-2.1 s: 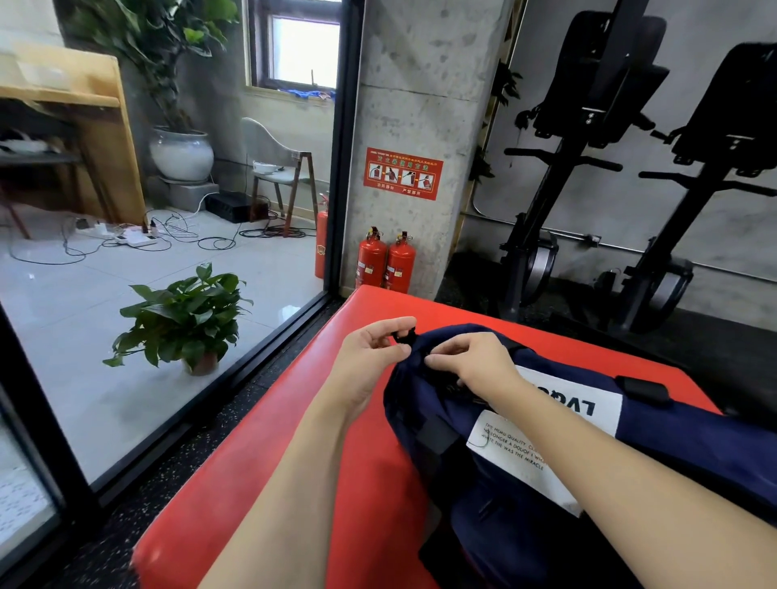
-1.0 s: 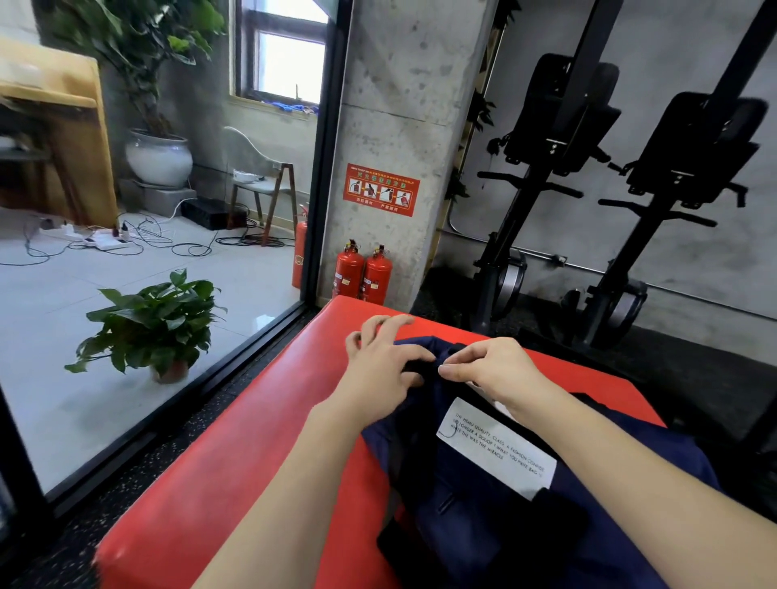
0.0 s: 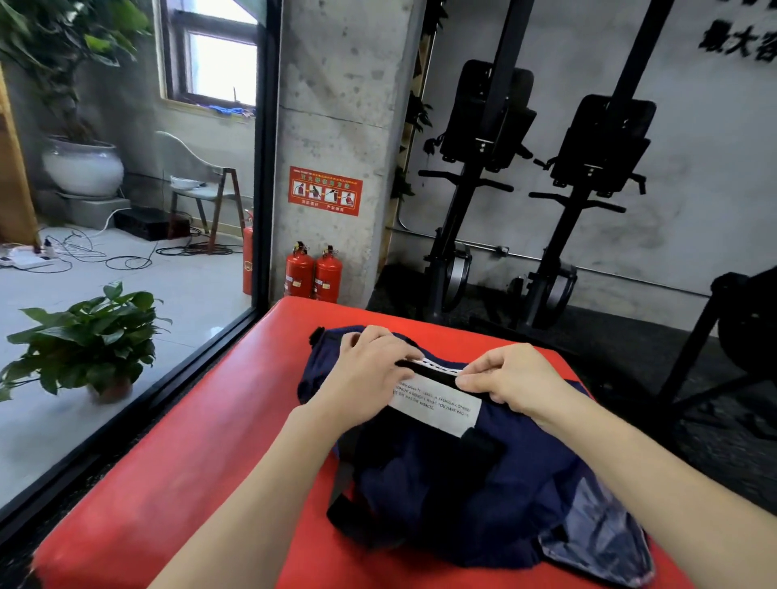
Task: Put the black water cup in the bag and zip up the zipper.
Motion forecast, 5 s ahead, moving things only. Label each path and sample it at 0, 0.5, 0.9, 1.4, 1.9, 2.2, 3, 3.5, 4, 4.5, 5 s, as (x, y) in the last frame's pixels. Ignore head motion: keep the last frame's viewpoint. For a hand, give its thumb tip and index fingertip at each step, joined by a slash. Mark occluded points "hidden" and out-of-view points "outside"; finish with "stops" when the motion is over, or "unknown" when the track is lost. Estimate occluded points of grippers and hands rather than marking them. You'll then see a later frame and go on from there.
navy blue duffel bag: (455, 443) (463, 453) (463, 452) (495, 457) (500, 460) (520, 458) (491, 441) (512, 443) (539, 455) (528, 449) (513, 444)
left hand: (408, 367)/(421, 358) (436, 375)/(443, 381) (510, 403)/(513, 403) (536, 419)/(529, 398) (678, 545)/(680, 511) (678, 565)/(646, 503) (557, 432)/(554, 422) (566, 440)/(582, 404) (570, 420)/(591, 394) (578, 403)/(579, 401) (574, 417)/(584, 414)
right hand: (454, 382)/(462, 382) (511, 409)/(519, 408) (564, 420)/(570, 420) (618, 438)/(618, 440) (628, 464)/(621, 491) (673, 439)/(598, 475) (555, 420)/(545, 422) (568, 399)/(573, 414) (577, 380)/(576, 400) (586, 403)/(577, 395) (558, 394)/(565, 395)

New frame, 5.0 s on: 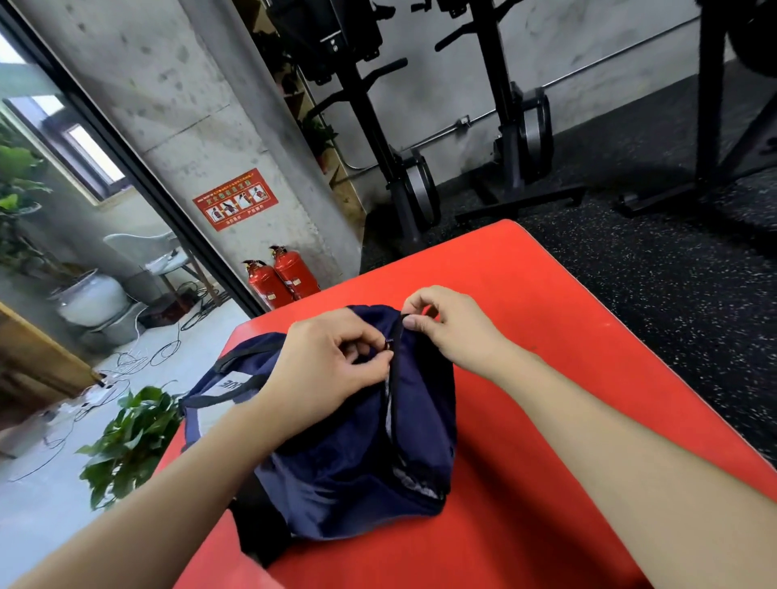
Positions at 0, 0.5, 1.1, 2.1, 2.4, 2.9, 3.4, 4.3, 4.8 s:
navy blue duffel bag: (325, 425) (305, 440) (294, 451) (287, 464) (293, 464) (295, 457) (296, 454) (304, 455) (305, 453)
left hand: (385, 356)/(382, 353) (375, 417)/(374, 409) (380, 456)/(382, 454) (379, 475)/(376, 466) (380, 468)/(375, 458) (378, 463)/(374, 453) (356, 451)/(360, 447) (384, 475)/(384, 465) (376, 482)/(384, 452)
right hand: (405, 320)/(406, 319) (385, 361)/(412, 387) (385, 381)/(400, 401) (380, 426)/(410, 447) (375, 413)/(403, 430) (372, 397)/(406, 413) (376, 390)/(396, 415) (374, 420)/(405, 440) (393, 482)/(389, 482)

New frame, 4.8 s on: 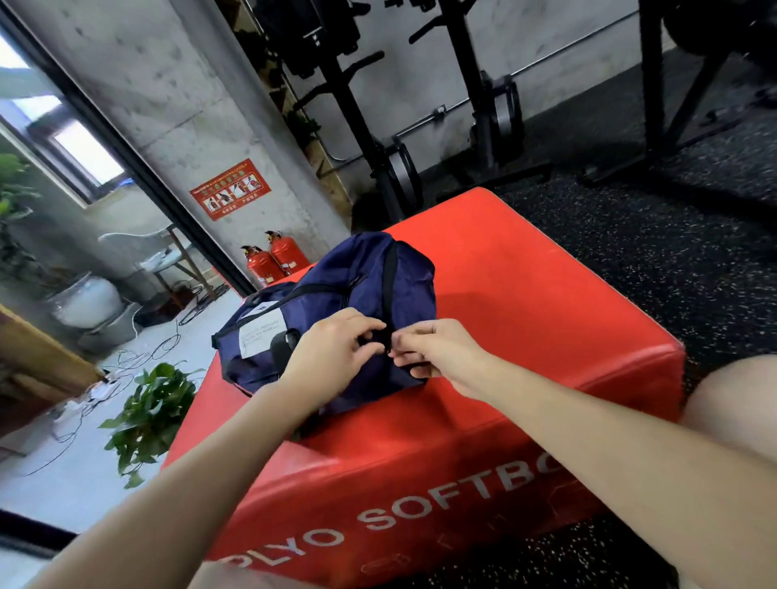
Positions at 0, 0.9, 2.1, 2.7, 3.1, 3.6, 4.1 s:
navy blue duffel bag: (328, 328) (332, 324) (326, 315) (327, 320) (336, 325) (368, 321) (361, 324)
left hand: (379, 347)/(384, 327) (377, 320)/(386, 310) (355, 271)/(384, 268) (359, 273)/(376, 276) (365, 284)/(384, 287) (310, 286)/(321, 257) (338, 291)/(334, 277)
right hand: (392, 342)/(389, 346) (390, 334)/(384, 334) (375, 286)/(372, 298) (412, 353)/(409, 362) (434, 369)/(428, 379) (523, 306)/(523, 309) (356, 281)/(367, 268)

